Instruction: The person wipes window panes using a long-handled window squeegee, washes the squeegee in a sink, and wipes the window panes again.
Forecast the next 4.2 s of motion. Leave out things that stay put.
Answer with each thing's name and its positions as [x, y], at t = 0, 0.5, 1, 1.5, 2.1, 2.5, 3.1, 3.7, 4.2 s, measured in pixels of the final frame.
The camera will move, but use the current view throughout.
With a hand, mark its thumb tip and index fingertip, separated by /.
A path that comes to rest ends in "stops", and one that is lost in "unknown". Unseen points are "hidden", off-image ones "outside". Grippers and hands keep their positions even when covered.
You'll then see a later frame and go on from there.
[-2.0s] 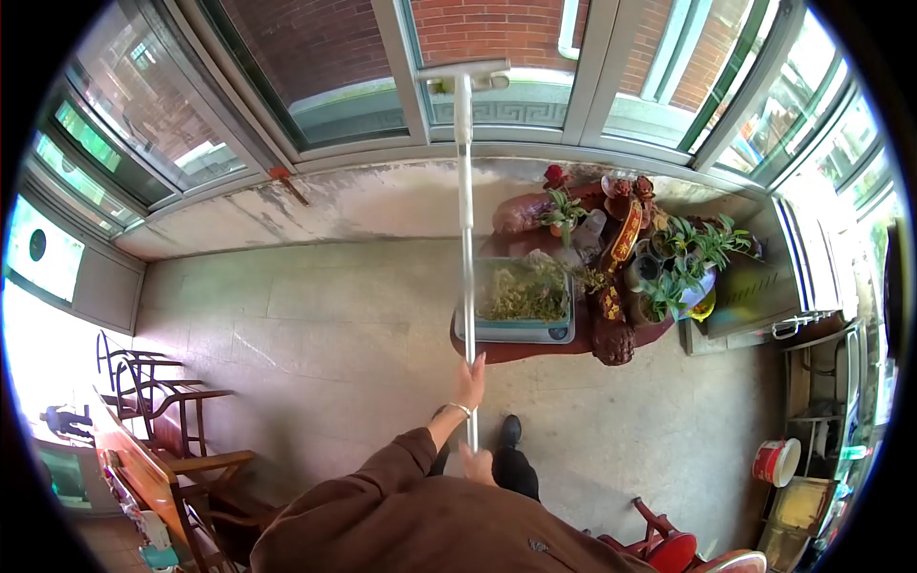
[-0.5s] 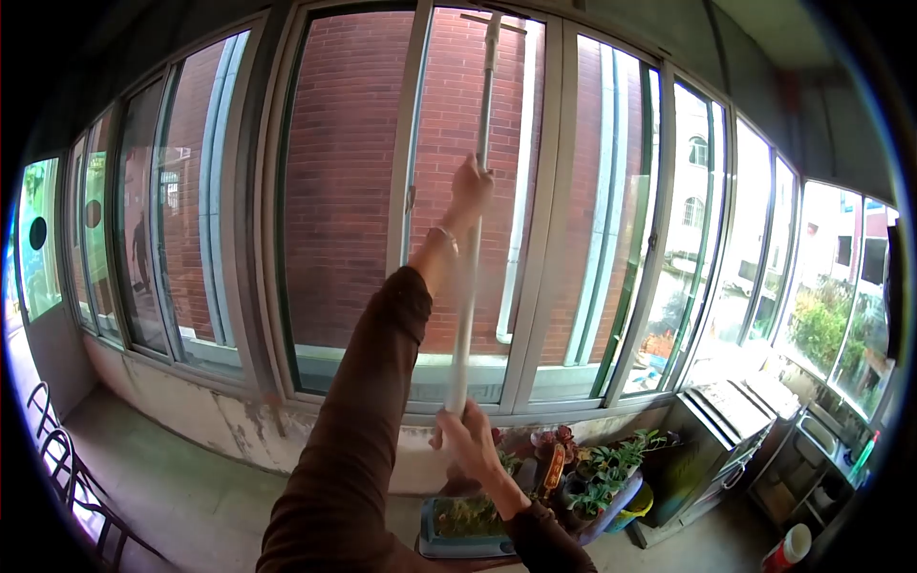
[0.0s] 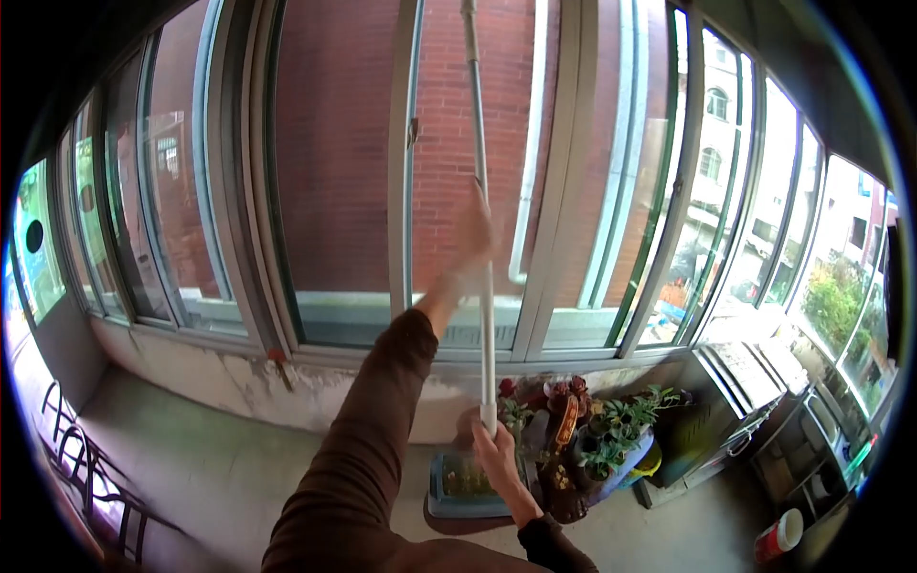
long-handled white window squeegee: [480, 172] [501, 316] [481, 363] [477, 367] [445, 461] [445, 475] [518, 315] [517, 325] [496, 403]
left hand: [496, 212]/[471, 183] [528, 430]/[502, 401] [508, 473]/[487, 451] [485, 383]/[483, 396] [457, 505]/[456, 516] [457, 519]/[453, 530] [519, 339]/[517, 355] [519, 373]/[516, 387] [500, 476]/[494, 489]
right hand: [478, 427]/[480, 438] [505, 560]/[507, 569] [488, 535]/[485, 543] [480, 423]/[468, 433] [447, 541]/[446, 543] [450, 553]/[446, 558] [513, 389]/[498, 399] [514, 413]/[501, 428] [490, 514]/[482, 527]

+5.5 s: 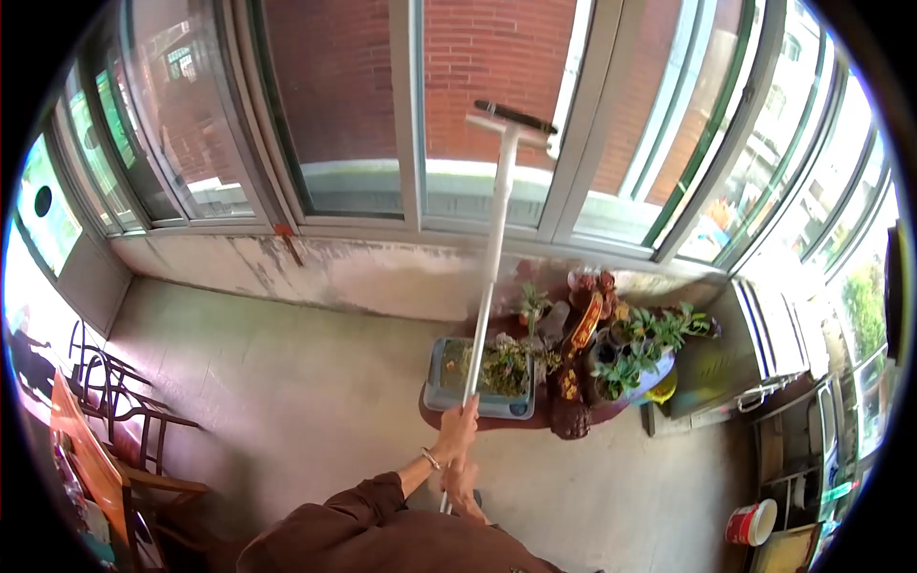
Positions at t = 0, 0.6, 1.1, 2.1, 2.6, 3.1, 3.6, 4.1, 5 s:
long-handled white window squeegee: [487, 294] [401, 26] [408, 121] [410, 271] [322, 125] outside outside [394, 32] outside
left hand: [475, 398]/[474, 421] [418, 61]/[425, 103] [421, 190]/[420, 225] [423, 378]/[428, 406] [341, 298]/[355, 330] outside outside [426, 180]/[415, 177] [245, 16]/[255, 35]
right hand: [458, 446]/[446, 459] [419, 173]/[406, 210] [414, 264]/[405, 298] [421, 433]/[422, 445] [360, 409]/[375, 408] [301, 245]/[321, 258] [381, 66]/[389, 84] [409, 265]/[419, 280] [242, 158]/[250, 179]

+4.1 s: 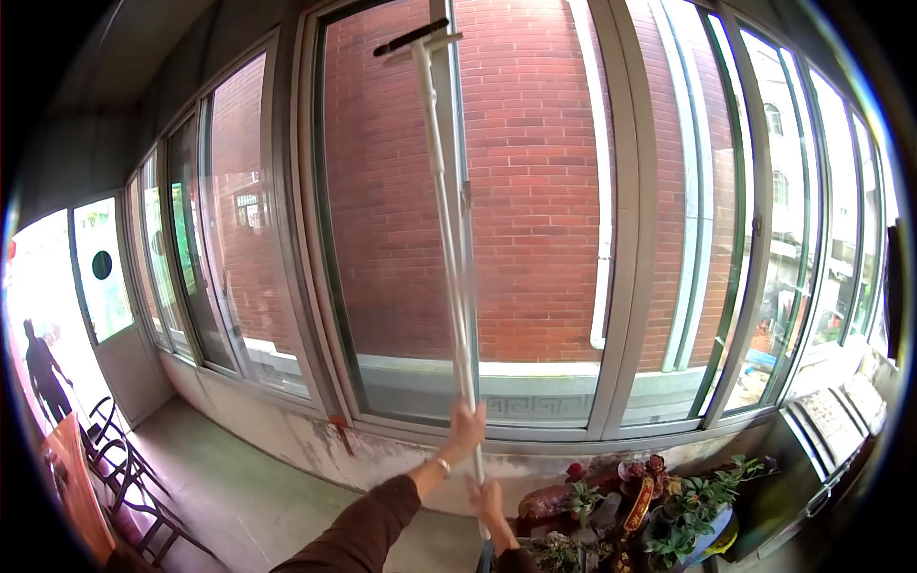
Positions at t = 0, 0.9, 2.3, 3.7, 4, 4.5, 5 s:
long-handled white window squeegee: [450, 258] [309, 193] [260, 233] [314, 213] [299, 191] [349, 221] [365, 228]
left hand: [482, 404]/[472, 400] [324, 241]/[333, 260] [279, 253]/[282, 270] [336, 259]/[335, 253] [316, 208]/[325, 214] [364, 261]/[367, 267] [379, 239]/[378, 248]
right hand: [464, 478]/[473, 491] [318, 374]/[324, 394] [266, 353]/[269, 375] [324, 377]/[325, 403] [303, 329]/[309, 353] [339, 363]/[341, 390] [371, 428]/[371, 448]

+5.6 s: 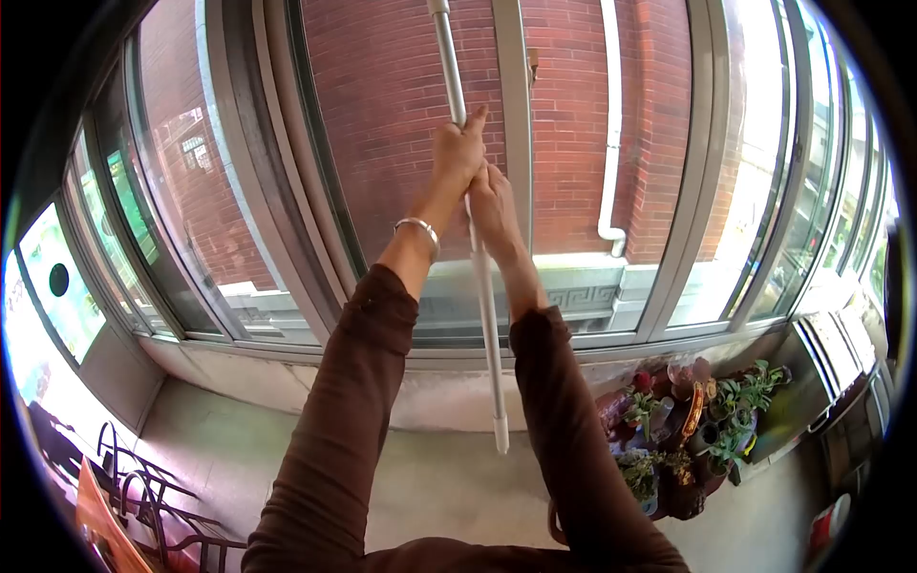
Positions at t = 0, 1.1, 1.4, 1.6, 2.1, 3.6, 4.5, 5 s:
long-handled white window squeegee: [453, 86] [469, 350] [471, 405] [472, 419] [475, 448] [441, 325] [439, 407] [446, 475]
left hand: [484, 109]/[478, 140] [473, 412]/[471, 419] [474, 454]/[472, 461] [473, 463]/[472, 471] [486, 473]/[481, 486] [440, 368]/[439, 383] [440, 431]/[441, 439] [449, 489]/[449, 497]
right hand: [485, 159]/[463, 184] [459, 436]/[460, 427] [458, 480]/[459, 475] [459, 494]/[462, 489] [472, 499]/[473, 497] [439, 415]/[437, 416] [428, 467]/[433, 460] [432, 523]/[440, 519]

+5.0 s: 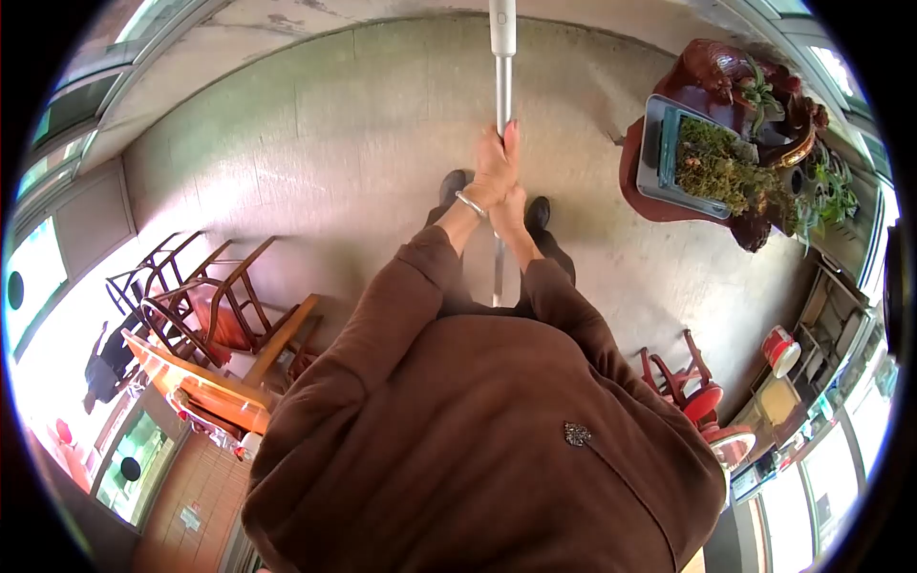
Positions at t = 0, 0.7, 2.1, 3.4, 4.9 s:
long-handled white window squeegee: [503, 93] [516, 92] outside [472, 125] hidden
left hand: [515, 125]/[511, 135] [526, 178]/[525, 210] outside [484, 158]/[489, 187] unknown
right hand: [484, 180]/[493, 168] [495, 235]/[500, 231] [395, 12]/outside [476, 213]/[485, 215] unknown

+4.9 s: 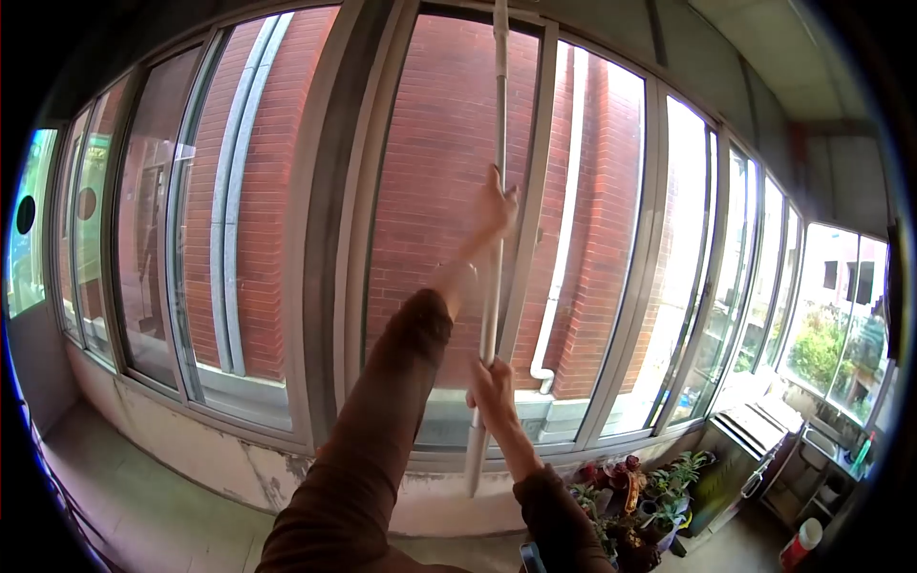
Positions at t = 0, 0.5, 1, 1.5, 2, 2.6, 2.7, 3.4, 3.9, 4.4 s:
long-handled white window squeegee: [500, 179] [495, 199] [506, 299] [491, 359] [498, 360] [466, 203] [455, 202] [429, 248] [425, 301] [459, 280]
left hand: [510, 188]/[493, 171] [506, 215]/[489, 201] [514, 374]/[498, 352] [499, 445]/[482, 422] [512, 489]/[494, 468] [486, 178]/[473, 179] [476, 168]/[463, 169] [441, 258]/[420, 237] [437, 371]/[416, 349] [481, 324]/[488, 321]
right hand: [472, 359]/[475, 382] [469, 369]/[477, 391] [484, 495]/[490, 507] [468, 556]/[473, 567] outside [468, 307]/[452, 322] [458, 272]/[443, 281] [425, 348]/[416, 356] [431, 451]/[422, 463] [456, 469]/[456, 481]

